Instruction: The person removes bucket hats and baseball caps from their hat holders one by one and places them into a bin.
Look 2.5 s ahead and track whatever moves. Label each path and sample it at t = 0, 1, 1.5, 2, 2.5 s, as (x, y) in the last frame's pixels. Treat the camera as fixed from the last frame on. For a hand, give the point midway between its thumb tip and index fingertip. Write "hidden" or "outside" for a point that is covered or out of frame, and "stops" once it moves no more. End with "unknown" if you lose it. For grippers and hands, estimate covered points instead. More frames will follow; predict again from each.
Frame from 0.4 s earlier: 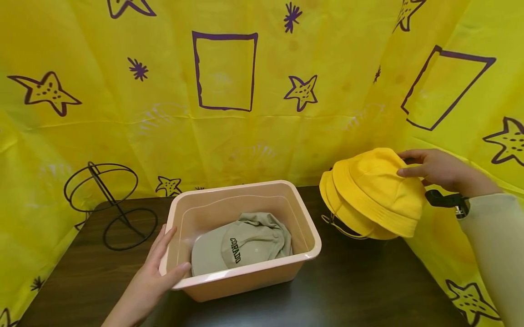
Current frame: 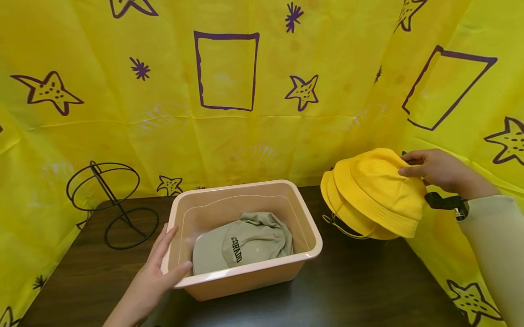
yellow bucket hat with green sprout: (383, 189) (397, 175) (415, 157) (426, 138) hidden
right hand: (398, 166) (417, 144) (438, 120) (457, 91) unknown

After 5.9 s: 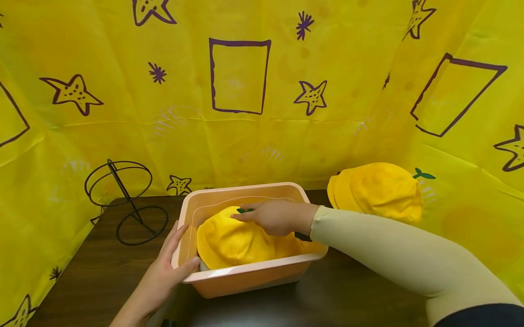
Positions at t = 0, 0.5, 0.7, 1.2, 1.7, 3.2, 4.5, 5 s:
yellow bucket hat with green sprout: (239, 241) (232, 241) (231, 243) (228, 245) (227, 246) (227, 248) (248, 242) (248, 242)
right hand: (241, 222) (234, 246) (233, 249) (236, 256) (238, 256) (235, 259) (310, 186) (405, 168)

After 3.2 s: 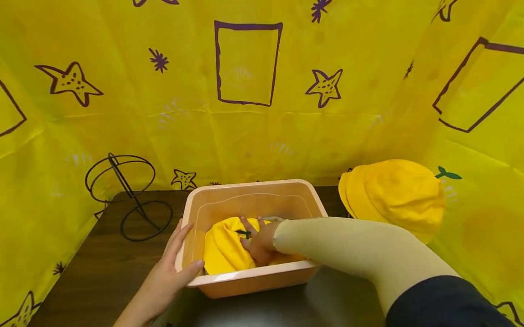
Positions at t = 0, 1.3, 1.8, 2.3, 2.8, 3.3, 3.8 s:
yellow bucket hat with green sprout: (232, 247) (254, 243) stops
yellow bucket hat with green sprout: (395, 195) (395, 195) (395, 195) (395, 195) (395, 195) (395, 195) (408, 216)
right hand: (241, 258) (325, 187) (433, 169) (449, 170) (432, 175) (421, 181) (421, 182)

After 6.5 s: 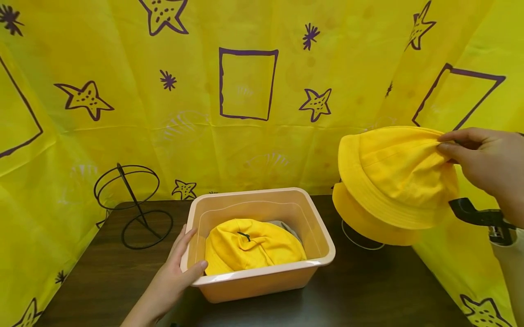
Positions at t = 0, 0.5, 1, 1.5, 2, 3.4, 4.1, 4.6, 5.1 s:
yellow bucket hat with green sprout: (398, 176) (365, 173) (303, 181) (247, 200) (267, 211) (243, 240) (243, 241) (243, 244) (240, 247)
right hand: (440, 140) (408, 135) (344, 137) (290, 158) (287, 177) (233, 243) (229, 255) (228, 260) (231, 264)

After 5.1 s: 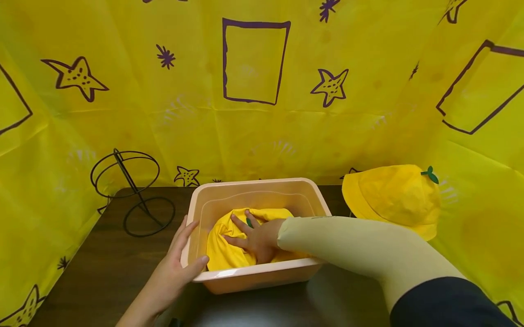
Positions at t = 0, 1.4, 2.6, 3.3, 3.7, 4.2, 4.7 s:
yellow bucket hat with green sprout: (244, 240) (243, 238) (257, 240) stops
right hand: (234, 257) (232, 255) (248, 231) (344, 169) (422, 144) (435, 159) (415, 175)

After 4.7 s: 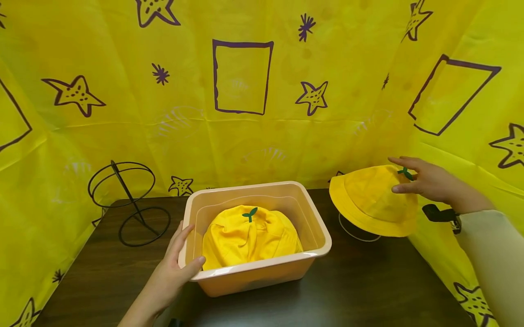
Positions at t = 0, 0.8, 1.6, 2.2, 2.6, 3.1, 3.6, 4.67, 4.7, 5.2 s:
yellow bucket hat with green sprout: (377, 200) (376, 199) (377, 198) (398, 187) (422, 175) (442, 160) (418, 144) (246, 197) (246, 200) (262, 208)
right hand: (390, 173) (388, 177) (395, 171) (426, 160) (459, 151) (494, 131) (466, 99) (282, 149) (280, 153) (285, 175)

